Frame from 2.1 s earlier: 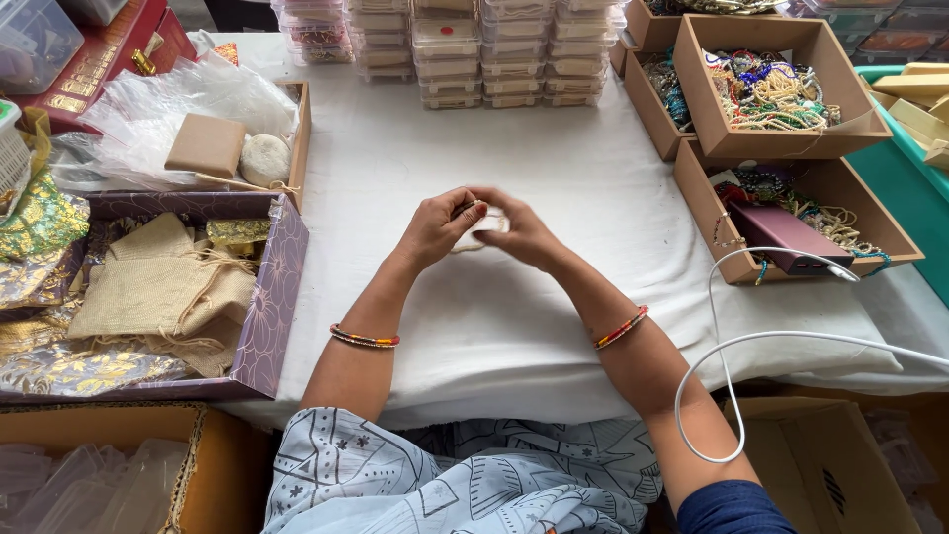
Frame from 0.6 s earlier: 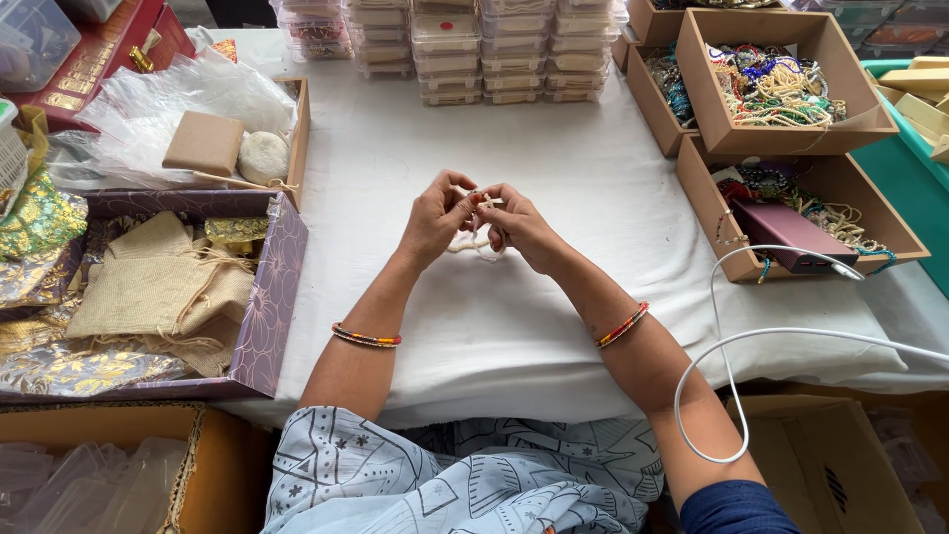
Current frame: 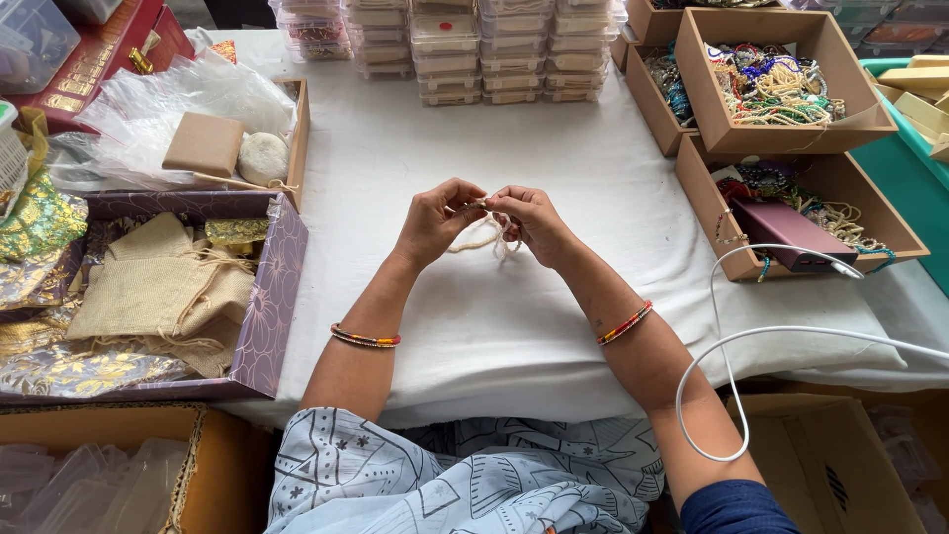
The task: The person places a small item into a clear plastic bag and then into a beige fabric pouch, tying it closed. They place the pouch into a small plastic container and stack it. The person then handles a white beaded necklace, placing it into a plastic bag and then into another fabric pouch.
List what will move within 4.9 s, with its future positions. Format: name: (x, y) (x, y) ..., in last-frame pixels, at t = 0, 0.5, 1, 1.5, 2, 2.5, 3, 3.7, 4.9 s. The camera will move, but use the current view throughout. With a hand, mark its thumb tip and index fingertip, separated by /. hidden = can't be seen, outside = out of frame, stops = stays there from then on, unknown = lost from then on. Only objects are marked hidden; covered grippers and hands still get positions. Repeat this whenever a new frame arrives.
white beaded necklace: (485, 230) (460, 209) (485, 225) (447, 152) (469, 186) (456, 188) (454, 172) (466, 170) (451, 174)
left hand: (485, 210)/(482, 200) (403, 152)/(421, 159) (479, 177)/(483, 196) (452, 135)/(449, 124) (466, 184)/(469, 185) (449, 155)/(459, 158) (460, 164)/(462, 174) (478, 175)/(466, 169) (456, 166)/(453, 182)
right hand: (491, 200)/(494, 207) (486, 206)/(482, 208) (490, 178)/(493, 179) (462, 180)/(469, 167) (482, 171)/(485, 164) (459, 187)/(465, 169) (453, 200)/(455, 190) (500, 152)/(476, 169) (459, 196)/(458, 188)

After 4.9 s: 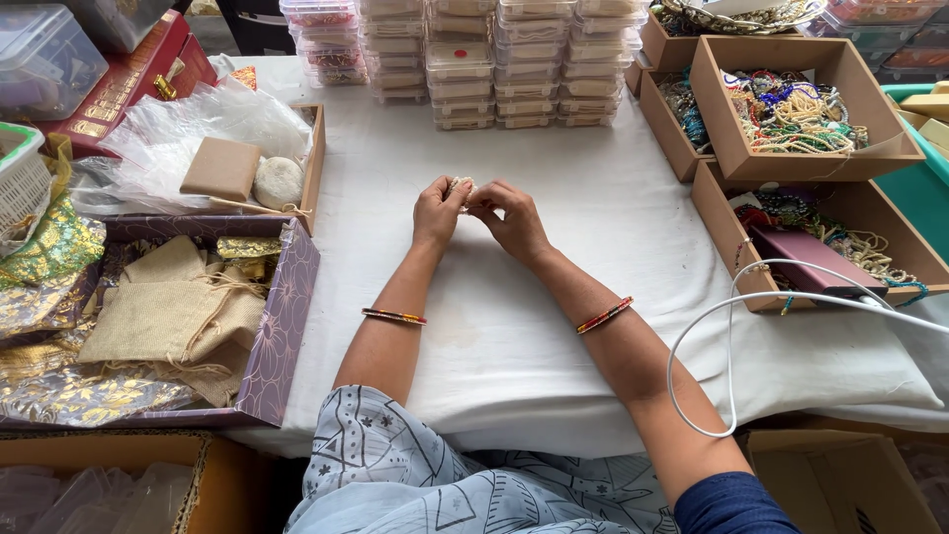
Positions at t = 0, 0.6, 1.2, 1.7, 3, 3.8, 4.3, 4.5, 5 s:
white beaded necklace: (461, 188) (473, 190) (496, 198) (498, 203) (469, 215) (486, 201) stops
left hand: (466, 181)/(464, 196) (480, 181)/(473, 184) (495, 196)/(487, 193) (490, 194)/(488, 193) (141, 114)/(104, 106) (475, 174)/(482, 132) (476, 181)/(468, 158) (469, 179)/(465, 152) (472, 177)/(471, 166)
right hand: (469, 210)/(468, 202) (488, 186)/(471, 191) (506, 172)/(485, 202) (503, 172)/(485, 187) (466, 194)/(462, 195) (484, 163)/(472, 174) stops

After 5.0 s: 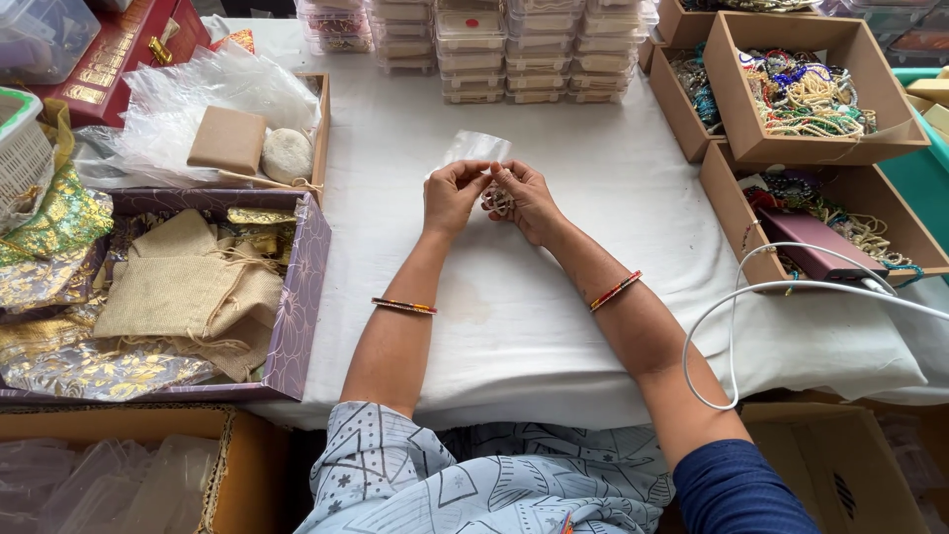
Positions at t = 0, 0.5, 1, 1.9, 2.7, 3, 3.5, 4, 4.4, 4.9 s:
white beaded necklace: (498, 200) (495, 200) (498, 202) (500, 204) (497, 209) (493, 190) (488, 185) (474, 197) (473, 187) (477, 187)
small clear plastic zip bag: (477, 153) (470, 158) (472, 147) (469, 144) (456, 164) (459, 161) (476, 175) (474, 196) (473, 182) (474, 187)
left hand: (488, 175)/(487, 163) (486, 175)/(482, 176) (488, 180)/(482, 182) (487, 176)/(486, 167) (438, 152)/(442, 152) (448, 168)/(459, 164) (471, 182)/(478, 158) (456, 184)/(476, 168) (456, 172)/(473, 150) (462, 168)/(478, 163)
right hand: (497, 164)/(490, 174) (494, 166)/(490, 175) (495, 172)/(492, 176) (496, 173)/(489, 176) (479, 179)/(481, 188) (486, 160)/(481, 180) (488, 183)/(482, 171) (483, 185)/(487, 167) (462, 208)/(494, 179) (480, 216)/(475, 193)

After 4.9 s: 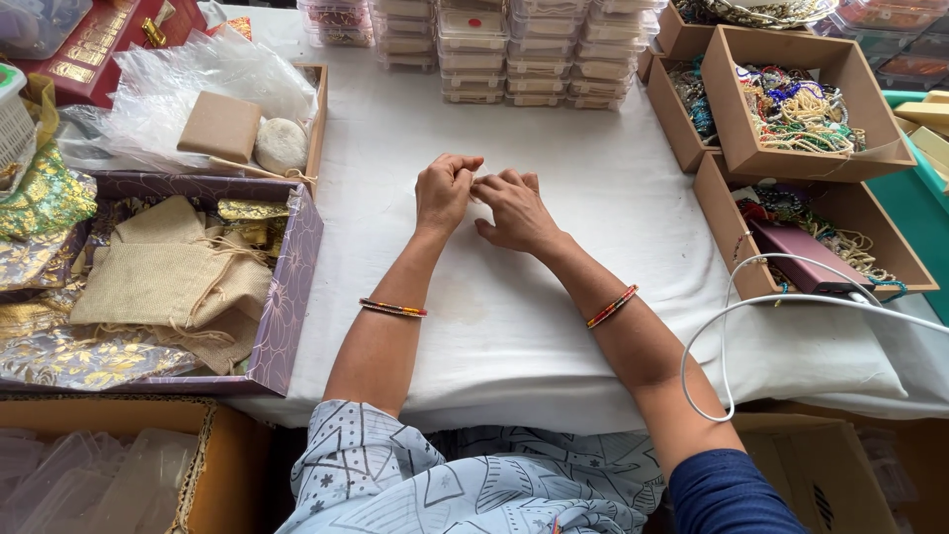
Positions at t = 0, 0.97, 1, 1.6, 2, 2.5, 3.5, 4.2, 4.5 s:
white beaded necklace: (478, 190) (486, 189) (487, 191) (472, 190) (475, 199) (475, 194) (485, 181) (502, 194) (495, 196)
small clear plastic zip bag: (474, 190) (485, 168) (485, 172) (486, 175) (477, 180) (480, 177) (482, 157) (494, 180) (493, 176)
left hand: (463, 170)/(480, 166) (459, 149)/(460, 140) (457, 148)/(458, 140) (460, 159)/(472, 164) (439, 162)/(443, 146) (444, 158)/(462, 144) (483, 166)/(492, 157) (497, 188)/(489, 168) (486, 185)/(462, 146)
right hand: (480, 219)/(475, 195) (497, 162)/(498, 163) (496, 164)/(498, 165) (515, 148)/(524, 138) (495, 156)/(499, 157) (504, 154)/(507, 154) (490, 178)/(488, 156) (524, 160)/(525, 153) (507, 168)/(487, 174)

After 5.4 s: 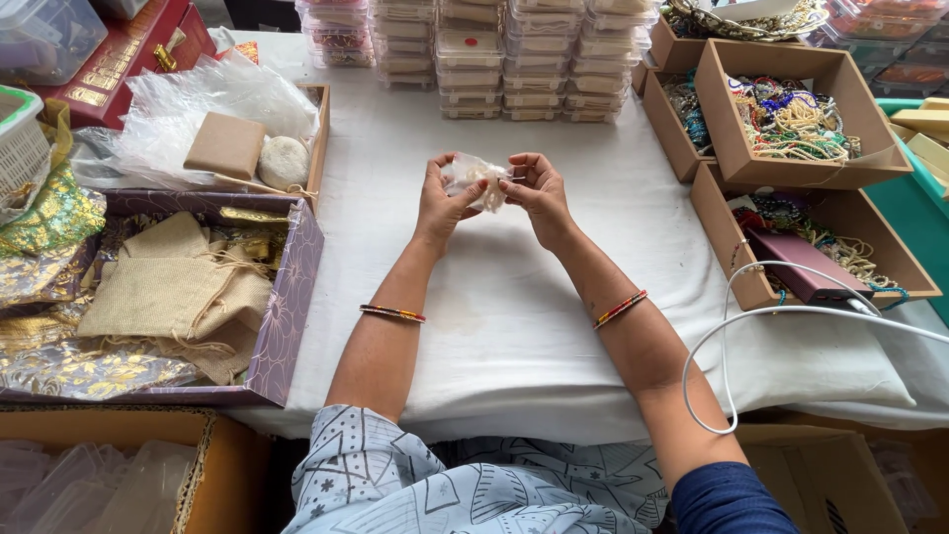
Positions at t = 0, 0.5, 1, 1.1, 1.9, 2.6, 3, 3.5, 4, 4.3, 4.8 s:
white beaded necklace: (483, 188) (487, 181) (486, 182) (483, 180) (497, 196) (474, 190) (482, 217) (479, 192) (475, 219) (484, 206) (488, 202)
small clear plastic zip bag: (477, 181) (481, 179) (481, 182) (478, 180) (494, 185) (477, 180) (488, 188) (485, 203) (480, 214) (487, 195) (485, 200)
left hand: (486, 181)/(458, 153) (475, 179)/(467, 169) (468, 175)/(462, 169) (466, 174)/(461, 168) (474, 168)/(464, 153) (474, 179)/(472, 166) (485, 188)/(474, 181) (474, 207)/(469, 191) (464, 211)/(459, 202) (490, 214)/(482, 186) (489, 217)/(475, 196)
right hand: (503, 180)/(511, 161) (489, 186)/(495, 186) (482, 199)/(487, 194) (483, 195)/(488, 191) (499, 180)/(489, 185) (496, 188)/(502, 155) (505, 169)/(512, 162) (495, 212)/(499, 197) (493, 214)/(499, 182) (497, 201)/(499, 178) (487, 210)/(483, 180)

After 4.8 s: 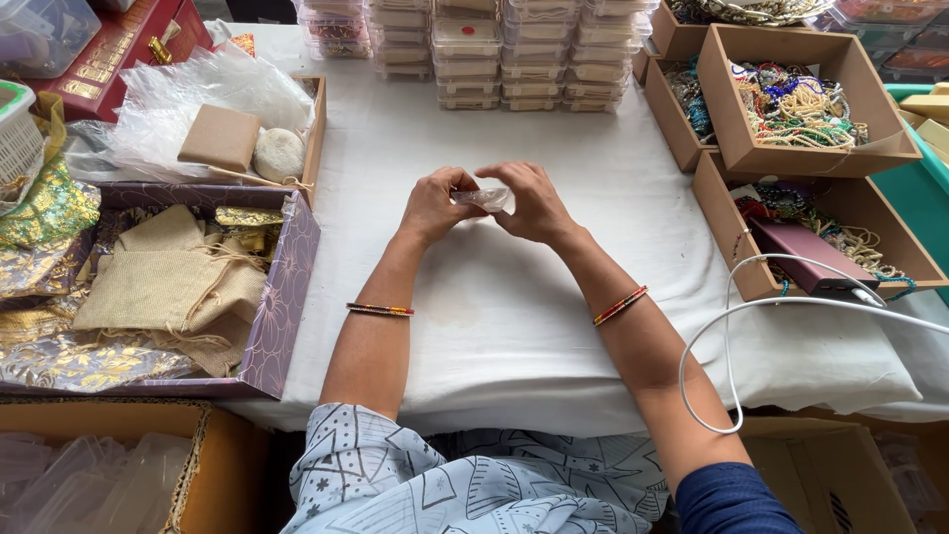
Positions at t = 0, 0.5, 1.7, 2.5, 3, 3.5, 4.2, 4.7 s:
white beaded necklace: (488, 200) (484, 197) hidden hidden hidden hidden (496, 169) (468, 198)
small clear plastic zip bag: (485, 199) (481, 196) hidden (506, 191) (496, 193) (505, 182) (501, 184) (478, 210)
beige fabric drawstring pouch: hidden hidden (428, 160) (449, 179) (445, 178) (446, 178) (445, 177) (442, 170)
left hand: (489, 216)/(475, 195) (362, 193)/(333, 180) (448, 186)/(445, 184) (455, 204)/(454, 200) (456, 207)/(456, 206) (462, 211)/(457, 207) (453, 211)/(457, 198) (462, 210)/(455, 199)
right hand: (487, 209)/(483, 178) (485, 197)/(483, 182) (489, 199)/(488, 187) (504, 196)/(517, 192) (509, 196)/(515, 197) (504, 197)/(512, 181) (503, 186)/(506, 179) (486, 198)/(489, 191)

